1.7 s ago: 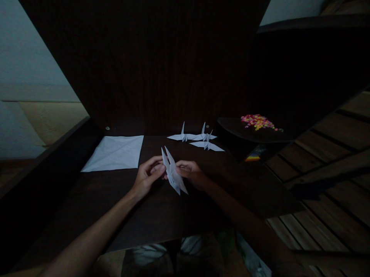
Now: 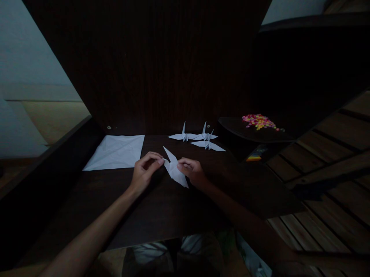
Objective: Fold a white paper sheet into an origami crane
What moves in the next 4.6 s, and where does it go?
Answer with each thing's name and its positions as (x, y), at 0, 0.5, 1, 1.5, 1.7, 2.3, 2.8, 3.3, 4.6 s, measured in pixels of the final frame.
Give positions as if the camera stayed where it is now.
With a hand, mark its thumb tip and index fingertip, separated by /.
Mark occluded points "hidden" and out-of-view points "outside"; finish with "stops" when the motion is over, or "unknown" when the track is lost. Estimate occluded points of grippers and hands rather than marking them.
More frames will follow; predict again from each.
white origami crane: (175, 169) (175, 168) (174, 170) (173, 167) (173, 164) (175, 164) stops
left hand: (162, 162)/(162, 163) (164, 159)/(164, 156) (166, 163)/(165, 166) (166, 162)/(165, 163) (165, 161)/(164, 160) (167, 162)/(165, 163) (162, 155)/(166, 161) stops
right hand: (177, 166)/(177, 169) (178, 166)/(176, 168) (177, 167)/(175, 169) (176, 166)/(175, 161) (178, 164)/(176, 162) (180, 162)/(178, 161) (182, 159)/(181, 158) (182, 159)/(182, 158) (181, 161)/(179, 160)

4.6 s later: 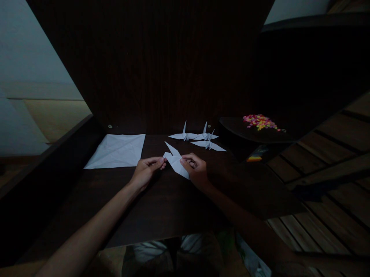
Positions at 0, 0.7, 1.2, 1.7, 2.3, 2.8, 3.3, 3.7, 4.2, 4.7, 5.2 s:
left hand: (166, 160)/(166, 160) (165, 157)/(166, 159) (166, 160)/(164, 160) (155, 150)/(164, 160) (164, 159)/(162, 166) (165, 158)/(163, 160) (165, 161)/(165, 160) (168, 165)/(171, 170) (173, 163)/(174, 167) stops
right hand: (181, 160)/(180, 159) (180, 161)/(179, 160) (179, 162)/(178, 161) (180, 160)/(180, 160) (180, 162)/(179, 161) (179, 163)/(177, 162) (177, 163)/(181, 157) (175, 165)/(179, 167) (180, 165)/(180, 165) (178, 166)/(179, 166) (179, 160)/(179, 164)

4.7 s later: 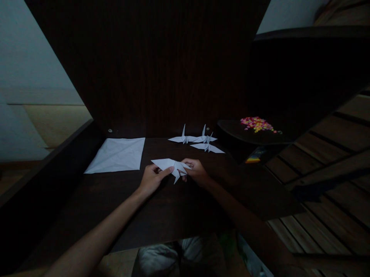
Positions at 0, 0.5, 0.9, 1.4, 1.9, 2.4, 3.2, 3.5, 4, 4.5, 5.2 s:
left hand: (173, 168)/(171, 168) (173, 167)/(171, 169) (174, 169)/(173, 172) (173, 166)/(168, 174) (172, 166)/(167, 175) (172, 166)/(166, 176) (170, 165)/(164, 176) (170, 165)/(164, 175) (170, 165)/(164, 173) (168, 162)/(165, 173) (168, 162)/(166, 170)
right hand: (178, 169)/(179, 169) (178, 163)/(179, 167) (177, 166)/(177, 173) (177, 166)/(178, 173) (178, 164)/(176, 170) (179, 163)/(178, 173) (181, 163)/(179, 170) (181, 162)/(180, 170) (182, 161)/(179, 168) stops

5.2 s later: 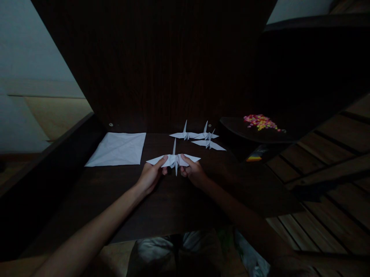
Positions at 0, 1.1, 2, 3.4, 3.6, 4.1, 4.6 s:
white origami crane: (175, 161) (174, 162) (180, 158) (179, 172) (176, 167) (175, 163) (176, 162)
left hand: (169, 157)/(167, 165) (169, 160)/(169, 162) (166, 166)/(168, 157) (169, 166)/(169, 165) (165, 162)/(167, 162) (163, 161)/(165, 160) (167, 165)/(168, 163)
right hand: (181, 155)/(180, 162) (181, 158)/(181, 169) (185, 151)/(186, 161) (187, 152)/(187, 162) (195, 149)/(190, 159) (182, 165)/(182, 163) (184, 163)/(182, 164)

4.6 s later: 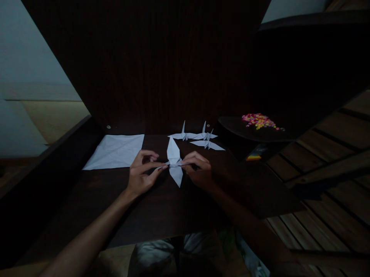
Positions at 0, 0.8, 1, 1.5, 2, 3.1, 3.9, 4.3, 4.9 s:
left hand: (165, 166)/(166, 165) (163, 168)/(164, 169) (162, 168)/(165, 168) (167, 174)/(164, 160) (166, 170)/(168, 167) stops

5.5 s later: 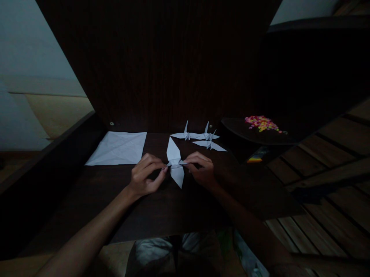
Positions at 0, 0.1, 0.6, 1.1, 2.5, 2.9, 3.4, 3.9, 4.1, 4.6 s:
left hand: (165, 169)/(168, 169) (165, 169)/(168, 169) (166, 170)/(167, 170) (164, 170)/(164, 170) (174, 172)/(172, 176) (173, 170)/(170, 175) (173, 170)/(171, 174) (173, 171)/(169, 175) (172, 171)/(169, 175) (169, 166)/(167, 163)
right hand: (186, 163)/(184, 165) (185, 163)/(184, 165) (185, 163)/(184, 165) (186, 162)/(184, 165) (181, 162)/(181, 167) (184, 160)/(185, 165) (184, 159)/(188, 167) (182, 160)/(190, 170) (182, 161)/(189, 171) (184, 155)/(188, 170)

